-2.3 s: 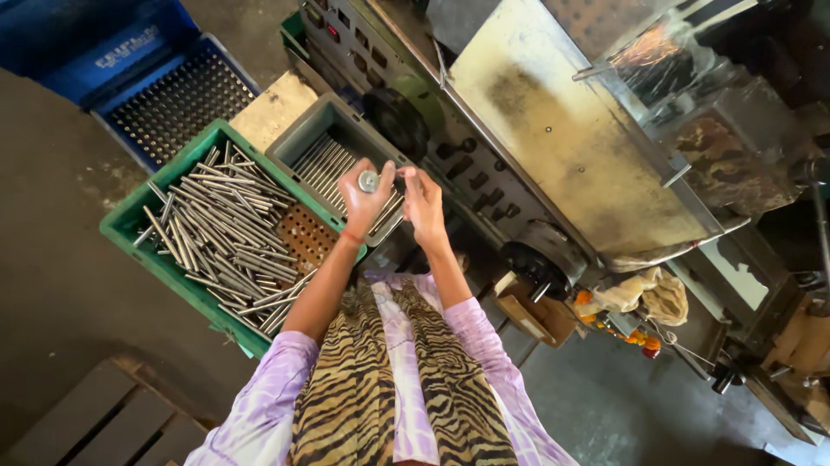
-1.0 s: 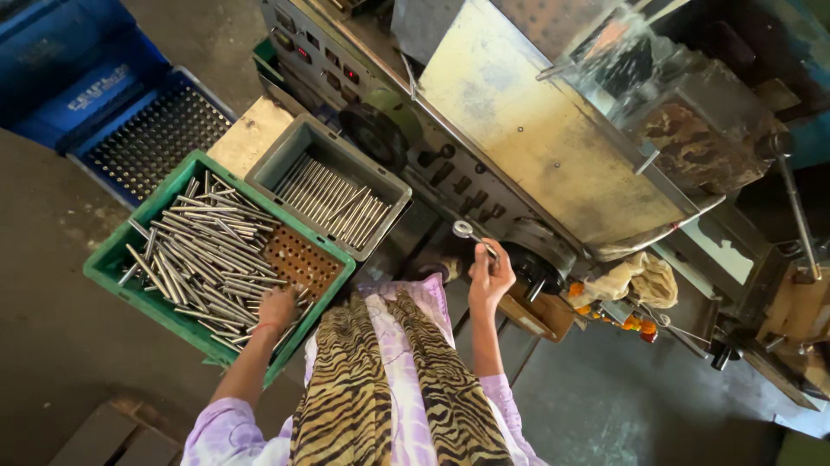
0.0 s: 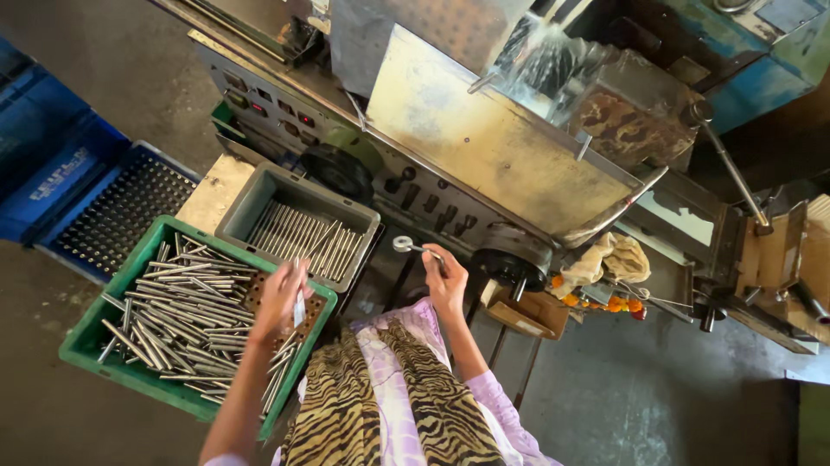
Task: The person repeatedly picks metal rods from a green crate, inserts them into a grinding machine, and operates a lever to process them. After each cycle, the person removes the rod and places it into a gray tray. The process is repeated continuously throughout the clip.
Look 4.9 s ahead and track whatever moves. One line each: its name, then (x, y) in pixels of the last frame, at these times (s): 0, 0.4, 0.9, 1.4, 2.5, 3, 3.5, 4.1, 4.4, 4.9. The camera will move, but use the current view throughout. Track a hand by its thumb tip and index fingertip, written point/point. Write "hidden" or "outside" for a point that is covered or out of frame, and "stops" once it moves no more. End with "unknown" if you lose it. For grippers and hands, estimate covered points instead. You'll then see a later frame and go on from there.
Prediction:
long steel tailstock lever: (733, 171) (733, 171) (733, 171) (733, 171) (733, 171) (733, 171) (733, 171) (719, 186) (717, 178) (718, 178)
ring-shaped steel clamp with screw handle: (409, 246) (427, 222) (422, 218) (433, 241) (495, 175) (517, 176) (587, 112) (532, 32) (522, 29) (521, 18)
ring-shaped steel clamp with screw handle: hidden hidden hidden hidden hidden hidden (523, 11) (523, 11) (517, 21) (506, 22)
steel rod: (300, 298) (381, 214) (408, 230) (425, 241) (484, 180) (503, 180) (554, 141) (533, 65) (530, 61) (540, 34)
steel rod: hidden hidden hidden hidden (545, 27) (545, 27) (545, 27) (545, 27) (529, 44) (529, 32)
left hand: (302, 264)/(311, 265) (353, 222)/(355, 219) (415, 231)/(416, 207) (430, 254)/(435, 230) (504, 183)/(502, 170) (525, 185)/(523, 176) (592, 122)/(590, 125) (547, 24)/(534, 19) (537, 30)/(525, 28) (535, 22)/(516, 17)
right hand: (426, 254)/(425, 248) (453, 235)/(448, 229) (445, 230)/(441, 223) (455, 235)/(442, 250) (512, 209)/(501, 215) (533, 218)/(542, 235) (620, 166)/(626, 182) (751, 200)/(740, 227) stops

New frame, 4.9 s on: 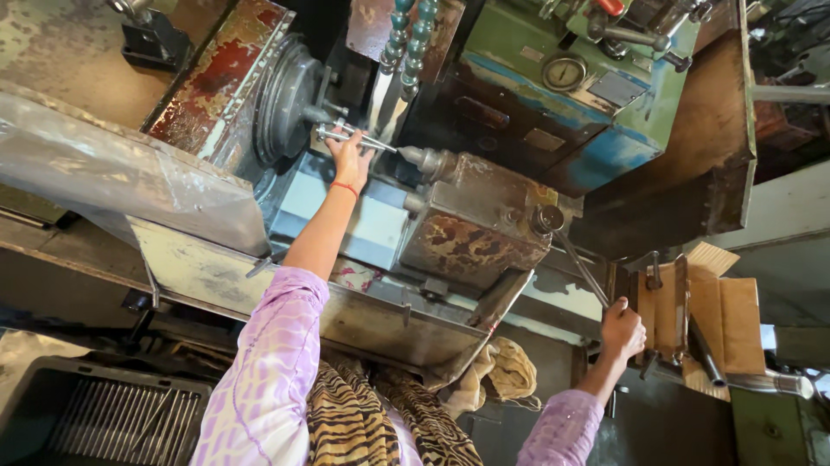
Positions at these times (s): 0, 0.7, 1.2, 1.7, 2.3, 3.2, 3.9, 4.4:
long steel tailstock lever: (585, 273) (592, 287) stops
ring-shaped steel clamp with screw handle: (323, 132) (321, 132) (320, 133) (295, 238) (153, 360) (115, 455) (182, 415) (207, 444)
steel rod: (351, 141) (350, 140) (350, 147) (276, 262) (176, 371) (167, 463) (226, 431) (239, 456)
small metal gauge: hidden hidden hidden hidden (362, 288) (189, 461) (283, 428) (283, 424)
left hand: (360, 124)/(340, 117) (360, 117)/(338, 111) (351, 104)/(338, 109) (313, 242)/(311, 257) (154, 341)/(145, 319) (118, 411)/(122, 398) (179, 377)/(175, 392) (236, 431)/(227, 425)
right hand: (623, 293)/(619, 310) (610, 321)/(623, 324) (592, 372)/(593, 382) (506, 406)/(497, 422) (360, 287)/(367, 296) (176, 457)/(190, 448) (277, 428)/(288, 422) (272, 411)/(286, 424)

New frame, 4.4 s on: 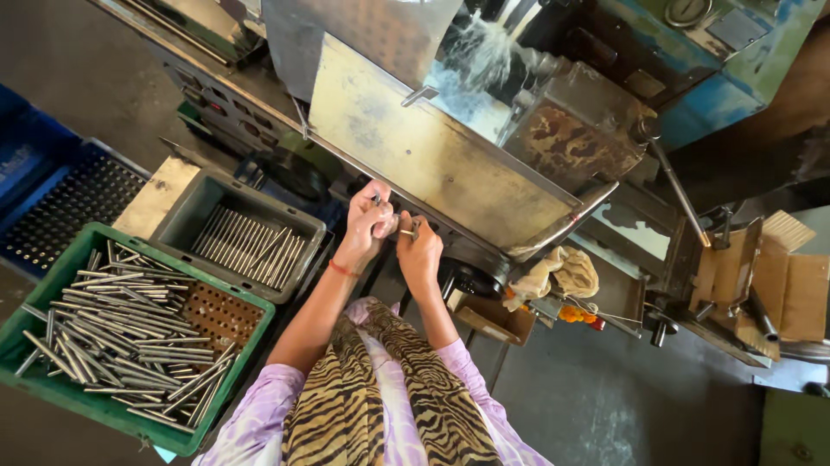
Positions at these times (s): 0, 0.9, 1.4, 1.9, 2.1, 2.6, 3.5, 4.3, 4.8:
ring-shaped steel clamp with screw handle: (377, 201) (335, 203) (283, 224) (236, 229) (248, 210) (370, 191) (328, 226) (365, 232) (452, 254)
steel rod: (392, 223) (334, 205) (278, 226) (229, 231) (242, 215) (272, 259) hidden hidden hidden
steel rod: hidden hidden hidden hidden hidden hidden (193, 326) (348, 258) (443, 256)
small metal gauge: (410, 229) (539, 175) hidden hidden hidden hidden hidden hidden hidden
left hand: (390, 207)/(385, 201) (352, 203)/(332, 203) (298, 211)/(301, 230) (249, 202)/(247, 228) (261, 200)/(266, 211) (282, 270)/(279, 244) (202, 327)/(200, 324) (358, 241)/(363, 227) (453, 267)/(455, 247)
right hand: (406, 214)/(411, 232) (531, 173)/(534, 171) (329, 211)/(326, 227) (268, 222)/(268, 217) (276, 212)/(278, 204) (388, 207)/(396, 205) (345, 236)/(350, 231) (387, 247)/(388, 240) (479, 258)/(464, 271)

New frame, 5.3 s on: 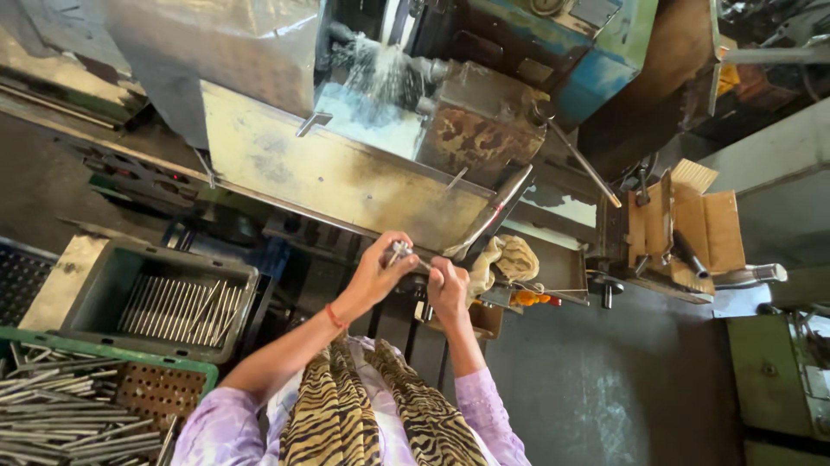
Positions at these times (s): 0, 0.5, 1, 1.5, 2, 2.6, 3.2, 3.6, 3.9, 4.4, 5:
ring-shaped steel clamp with screw handle: hidden hidden hidden hidden (360, 45) (364, 49) (371, 49) (350, 50) (350, 47) (353, 43) (357, 131)
ring-shaped steel clamp with screw handle: (403, 251) (396, 223) (375, 180) (385, 153) (391, 67) (378, 63) (378, 51) (363, 49) stops
steel rod: hidden hidden hidden hidden (385, 52) (386, 67) (391, 69) (375, 63) (375, 58) (380, 61) (354, 134)
steel rod: (392, 259) (384, 230) (347, 204) (370, 158) (400, 97) (390, 86) (398, 71) (386, 60) (387, 53) stops
left hand: (416, 259)/(411, 247) (408, 231)/(403, 221) (379, 186)/(384, 179) (398, 159)/(396, 153) (411, 63)/(401, 62) (393, 56)/(380, 48) (402, 57)/(383, 45) (389, 48)/(364, 41) (389, 42)/(363, 36) (383, 32)/(366, 31) (379, 140)/(367, 148)
right hand: (432, 267)/(432, 264) (427, 240)/(424, 243) (396, 219)/(401, 221) (417, 188)/(424, 205) (605, 160)/(618, 170) (616, 191)/(612, 206) (625, 190)/(618, 206) (626, 190)/(617, 207) (618, 197)/(612, 213) (593, 239)/(584, 258) (516, 272)/(510, 281)

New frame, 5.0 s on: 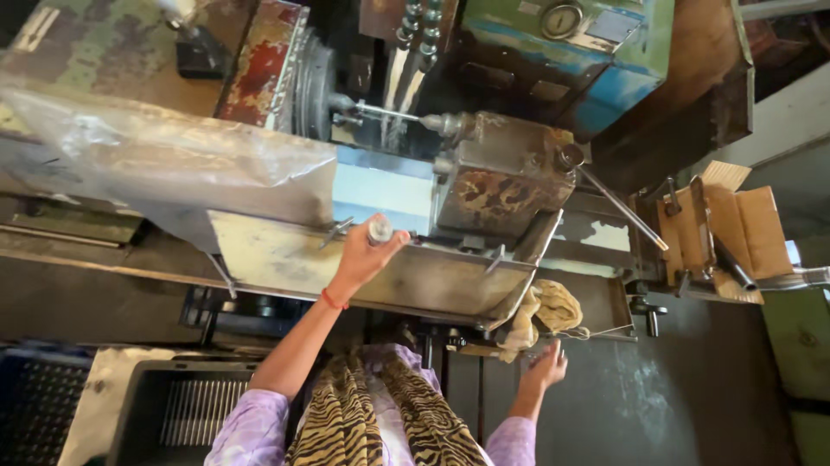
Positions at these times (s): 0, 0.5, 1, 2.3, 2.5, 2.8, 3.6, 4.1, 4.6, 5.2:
ring-shaped steel clamp with screw handle: (381, 232) (370, 284) (374, 332) (334, 403) (362, 409) (350, 418) (348, 425) (326, 423) (320, 417) (311, 438)
steel rod: (377, 233) (364, 284) (369, 334) (256, 439) hidden hidden hidden hidden hidden hidden
steel rod: hidden hidden hidden hidden hidden hidden outside (240, 458) (317, 427) (298, 449)
left hand: (405, 233)/(392, 242) (385, 272)/(376, 292) (389, 314)/(383, 332) (268, 420)/(257, 418) outside outside outside (252, 454)/(265, 443) (326, 421)/(318, 398) (327, 446)/(314, 432)
right hand: (562, 329)/(557, 339) (412, 281)/(403, 292) (417, 316)/(407, 327) (358, 408)/(360, 392) (380, 415)/(384, 401) (368, 423)/(371, 411) (364, 429)/(368, 417) (346, 424)/(347, 411) (349, 422)/(351, 409) (365, 402)/(353, 428)

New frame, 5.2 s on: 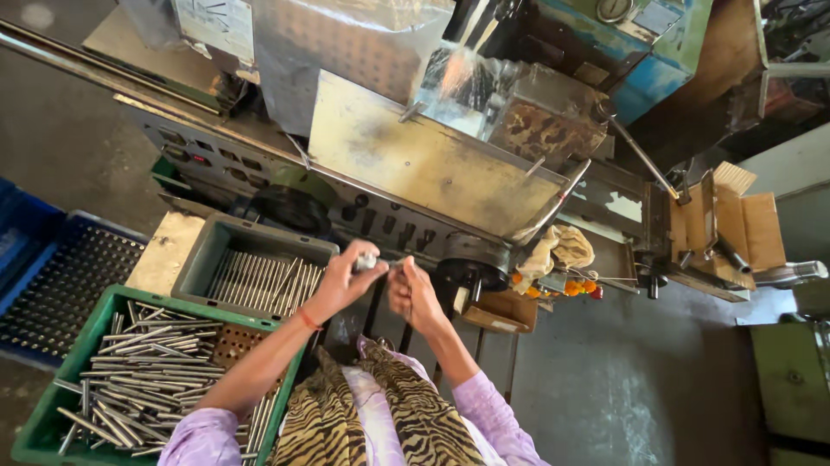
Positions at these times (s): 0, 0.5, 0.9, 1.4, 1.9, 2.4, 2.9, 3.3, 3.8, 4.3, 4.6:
ring-shaped steel clamp with screw handle: (371, 263) (390, 256) (413, 258) (445, 248) (441, 251) (287, 282) (313, 235) (432, 134) (454, 64) (446, 61) (448, 61)
steel rod: (362, 265) (383, 263) (406, 266) (432, 281) (433, 262) (302, 305) (323, 266) (424, 173) (464, 94) (457, 87) (460, 84)
left hand: (385, 268)/(376, 256) (410, 261)/(401, 254) (431, 262)/(424, 257) (463, 250)/(455, 250) (456, 249)/(451, 252) (281, 267)/(282, 288) (310, 221)/(308, 240) (444, 137)/(439, 136) (467, 56)/(465, 54) (458, 50)/(452, 43) (459, 48)/(450, 40)
right hand: (411, 261)/(396, 281) (417, 269)/(420, 263) (442, 274)/(440, 279) (474, 274)/(490, 287) (465, 273)/(478, 291) (421, 297)/(433, 312) (421, 252)/(436, 262) (588, 170)/(593, 184) (671, 169)/(667, 189) (671, 176)/(664, 194) (667, 181)/(661, 197)

